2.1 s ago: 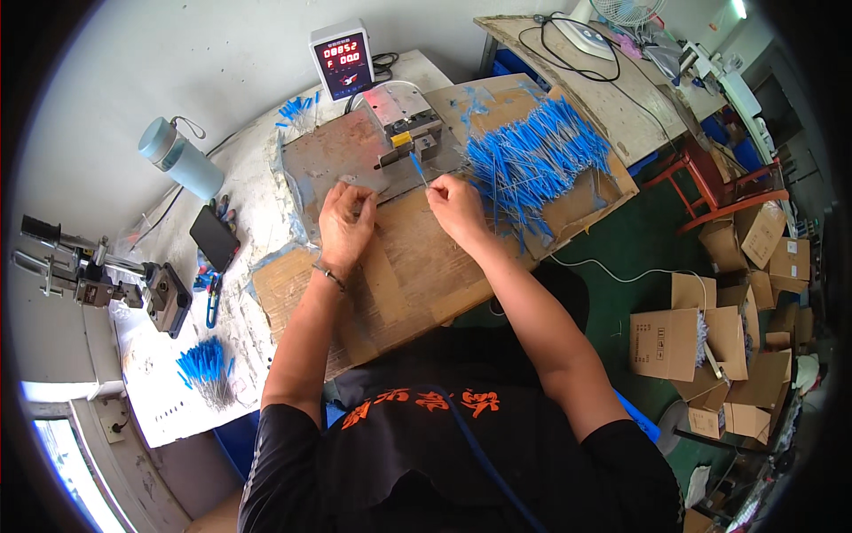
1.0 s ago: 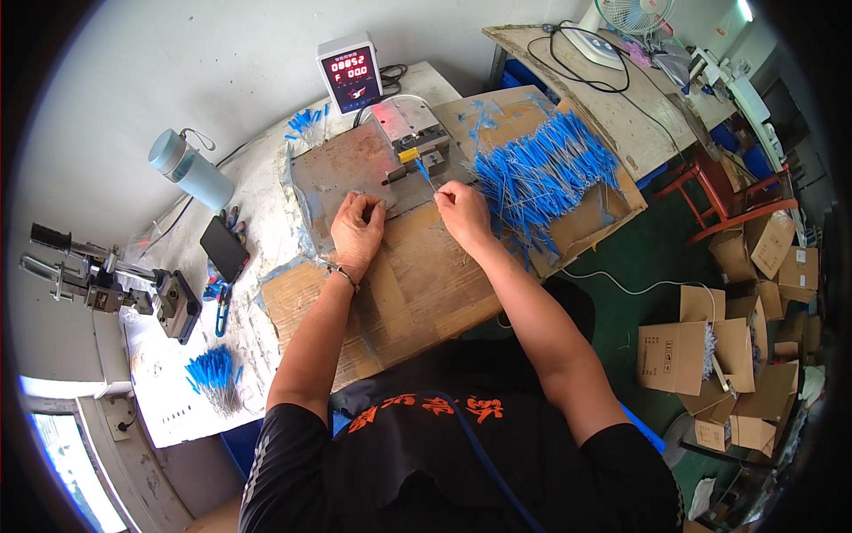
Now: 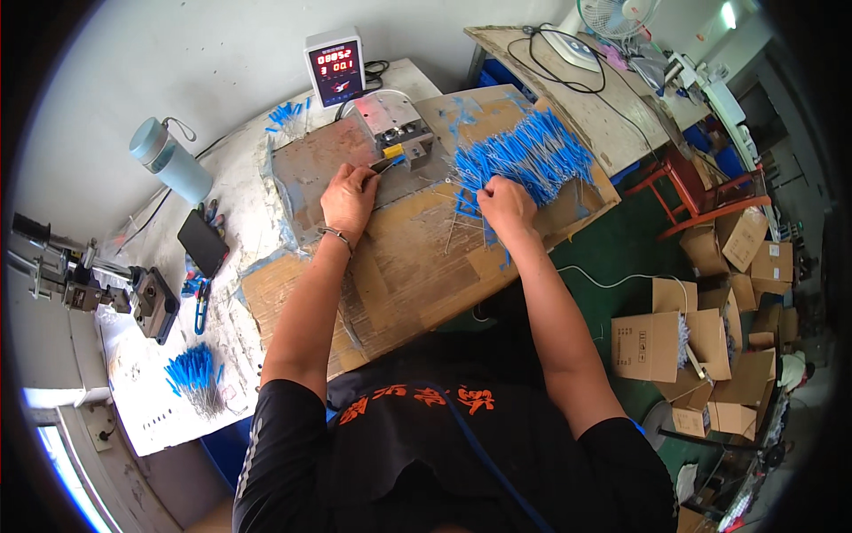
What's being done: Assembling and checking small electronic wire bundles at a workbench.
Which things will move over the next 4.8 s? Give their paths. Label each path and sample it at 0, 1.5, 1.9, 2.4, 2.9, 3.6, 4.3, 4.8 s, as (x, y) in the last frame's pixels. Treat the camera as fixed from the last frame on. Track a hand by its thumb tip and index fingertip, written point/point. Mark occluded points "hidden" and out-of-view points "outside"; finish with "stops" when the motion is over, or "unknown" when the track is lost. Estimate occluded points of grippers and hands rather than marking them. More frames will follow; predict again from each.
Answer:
blue-tipped wire: (391, 164) (344, 143) (349, 145) hidden hidden hidden hidden hidden
blue-tipped wire: hidden hidden hidden hidden (469, 206) (403, 176) (402, 169) hidden
left hand: (375, 179)/(370, 177) (341, 171)/(338, 170) (341, 174)/(338, 170) (354, 174)/(349, 172) (364, 173)/(359, 171) (345, 170)/(342, 168) (350, 174)/(346, 172) (363, 173)/(357, 171)
right hand: (482, 191)/(490, 194) (412, 190)/(416, 188) (412, 182)/(416, 181) (410, 183)/(416, 181) (480, 202)/(487, 201) (410, 182)/(415, 183) (406, 176)/(411, 178) (478, 192)/(479, 192)

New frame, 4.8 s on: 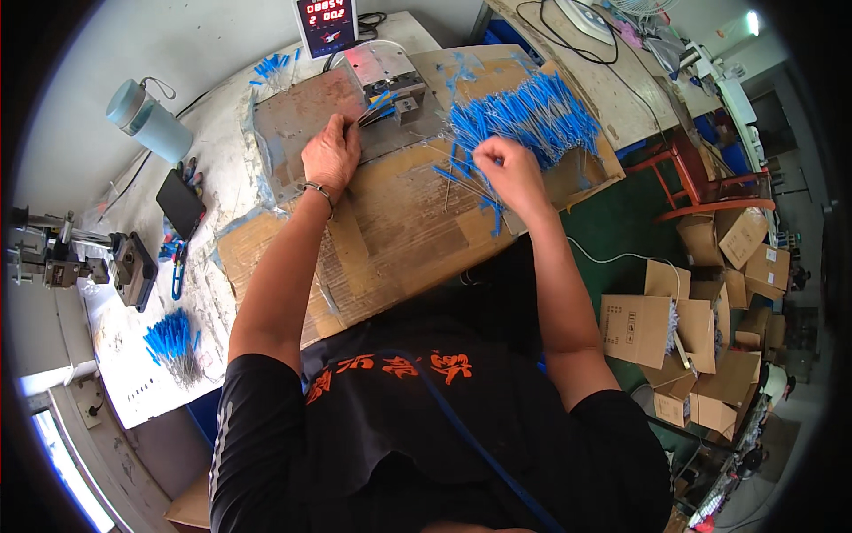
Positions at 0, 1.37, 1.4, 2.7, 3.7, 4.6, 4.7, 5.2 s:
bunch of blue-tipped wires: (374, 109) (353, 97) (353, 98) (363, 98) (361, 100) (383, 110) (382, 112) (357, 94)
blue-tipped wire: hidden hidden hidden hidden hidden (468, 183) (462, 187) (407, 154)
right hand: (477, 155)/(478, 155) (402, 131)/(406, 133) (403, 132)/(406, 134) (414, 153)/(417, 151) (406, 137)/(410, 138) (472, 204)/(476, 204) (465, 204)/(466, 200) (411, 147)/(406, 137)

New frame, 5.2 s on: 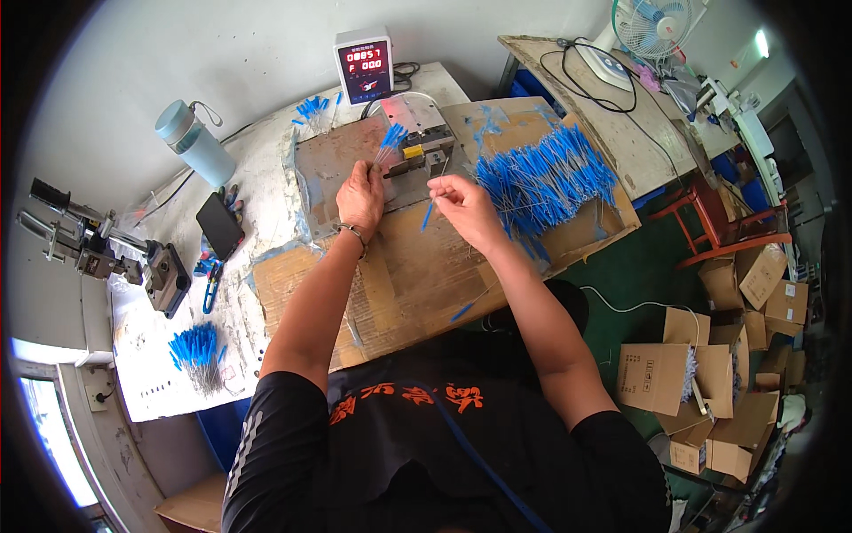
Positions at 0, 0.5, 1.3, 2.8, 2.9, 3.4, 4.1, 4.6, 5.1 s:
bunch of blue-tipped wires: (389, 143) (392, 146) (402, 154) (390, 146) (389, 136) (375, 142) (378, 143) (393, 150) (412, 154)
blue-tipped wire: (433, 203) (426, 177) (425, 177) hidden hidden hidden hidden hidden hidden
blue-tipped wire: (470, 305) (470, 305) (470, 305) (470, 305) (472, 288) (417, 179) (430, 176) hidden hidden
right hand: (437, 197)/(432, 187) (426, 190)/(427, 195) (429, 188)/(430, 191) (500, 295)/(500, 294) (497, 288)/(499, 287) (430, 202)/(431, 202) (436, 203)/(437, 204) (464, 199)/(465, 197) (486, 218)/(490, 215)

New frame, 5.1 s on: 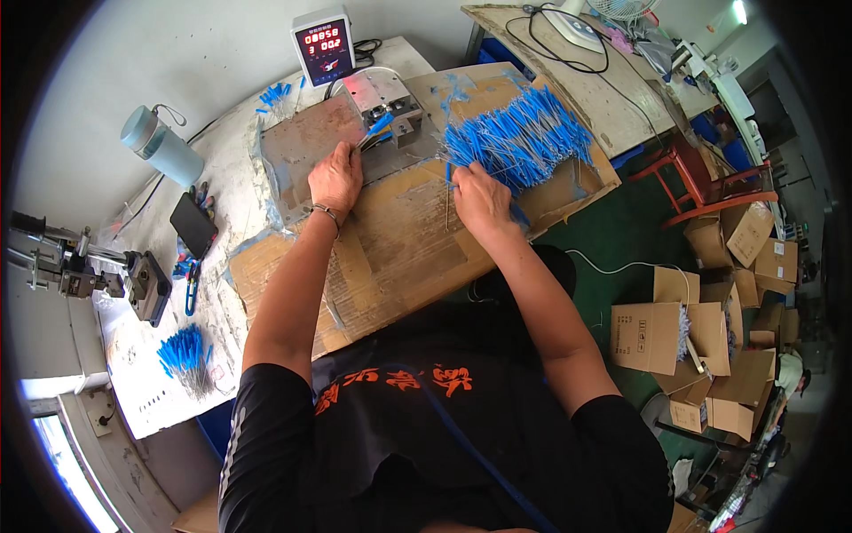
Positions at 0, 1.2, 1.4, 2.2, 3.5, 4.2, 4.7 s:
bunch of blue-tipped wires: (377, 129) (349, 121) (350, 120) (373, 121) (344, 121) (354, 125) (375, 128)
blue-tipped wire: (461, 168) (391, 146) (391, 145) hidden hidden hidden hidden
blue-tipped wire: hidden hidden hidden (449, 183) (391, 151) (391, 148) hidden
left hand: (354, 155)/(349, 154) (341, 149)/(337, 153) (341, 148)/(338, 153) (355, 147)/(350, 146) (337, 149)/(335, 153) (344, 151)/(339, 155) (354, 154)/(348, 153)
right hand: (457, 185)/(461, 182) (392, 157)/(395, 161) (391, 155)/(394, 159) (453, 178)/(460, 178) (395, 164)/(400, 167) (395, 161)/(400, 165) (482, 165)/(485, 160)

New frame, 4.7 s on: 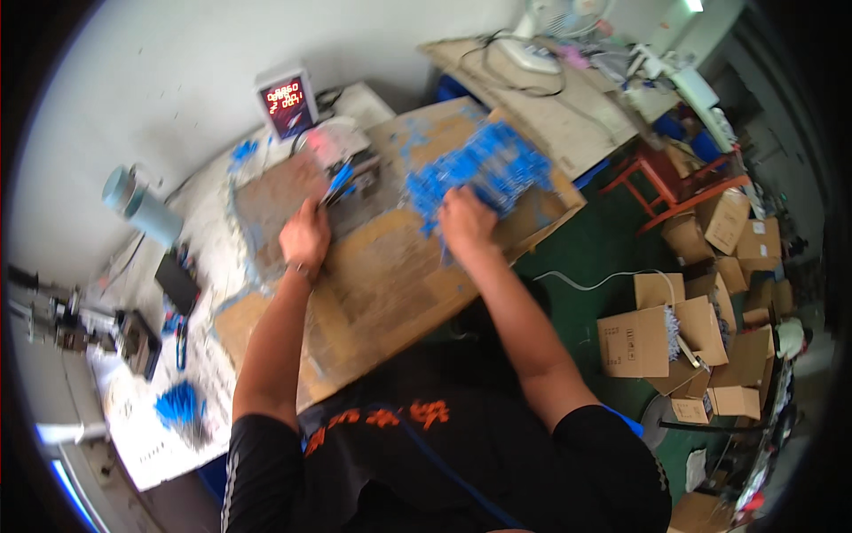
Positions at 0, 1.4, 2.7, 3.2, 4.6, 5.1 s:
bunch of blue-tipped wires: (337, 183) (304, 178) (342, 190) (340, 187) (298, 180) (308, 182)
blue-tipped wire: hidden hidden (430, 229) (442, 238) (354, 201) (337, 199)
left hand: (319, 210)/(314, 209) (300, 207)/(297, 211) (324, 213)/(319, 214) (323, 215)/(316, 213) (299, 208)/(298, 212) (307, 207)/(301, 213)
right hand: (443, 208)/(445, 203) (359, 212)/(363, 211) (434, 218)/(445, 211) (448, 229)/(453, 229) (362, 211)/(364, 215) (400, 194)/(402, 195)

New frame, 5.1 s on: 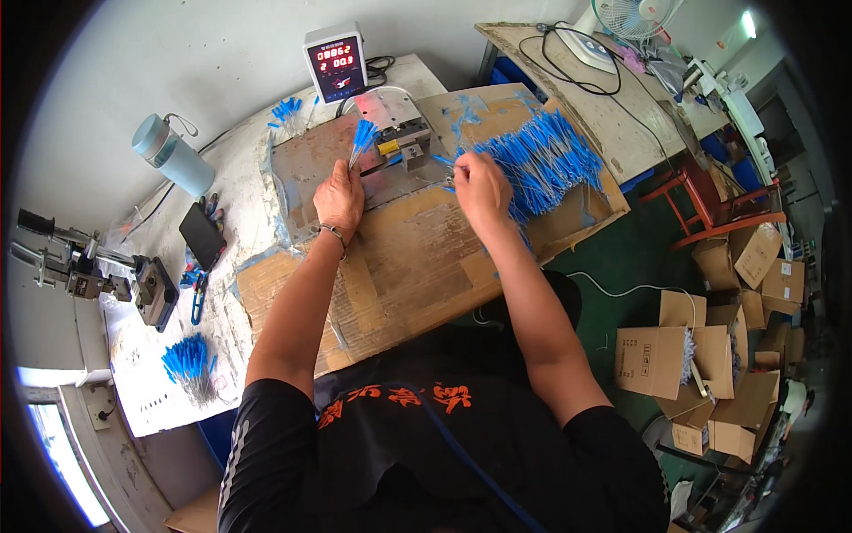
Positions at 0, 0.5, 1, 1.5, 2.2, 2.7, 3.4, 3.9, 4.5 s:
bunch of blue-tipped wires: (362, 141) (382, 148) (363, 139) (368, 139) (375, 145) (379, 157) (413, 268) (412, 262) (434, 270)
blue-tipped wire: hidden (463, 158) (409, 168) (409, 164) hidden hidden hidden hidden hidden
left hand: (357, 167)/(349, 171) (368, 175)/(359, 175) (356, 166)/(352, 170) (361, 167)/(354, 173) (365, 169)/(355, 174) (368, 182)/(362, 188) (410, 296)/(420, 296) (410, 296)/(426, 299) (426, 302)/(438, 303)
right hand: (457, 168)/(458, 169) (469, 155)/(471, 155) (416, 183)/(420, 184) (414, 178)/(418, 179) (418, 208)/(420, 206) (426, 215)/(426, 211) (422, 285)/(421, 284) (431, 267)/(435, 265) (469, 231)/(470, 229)

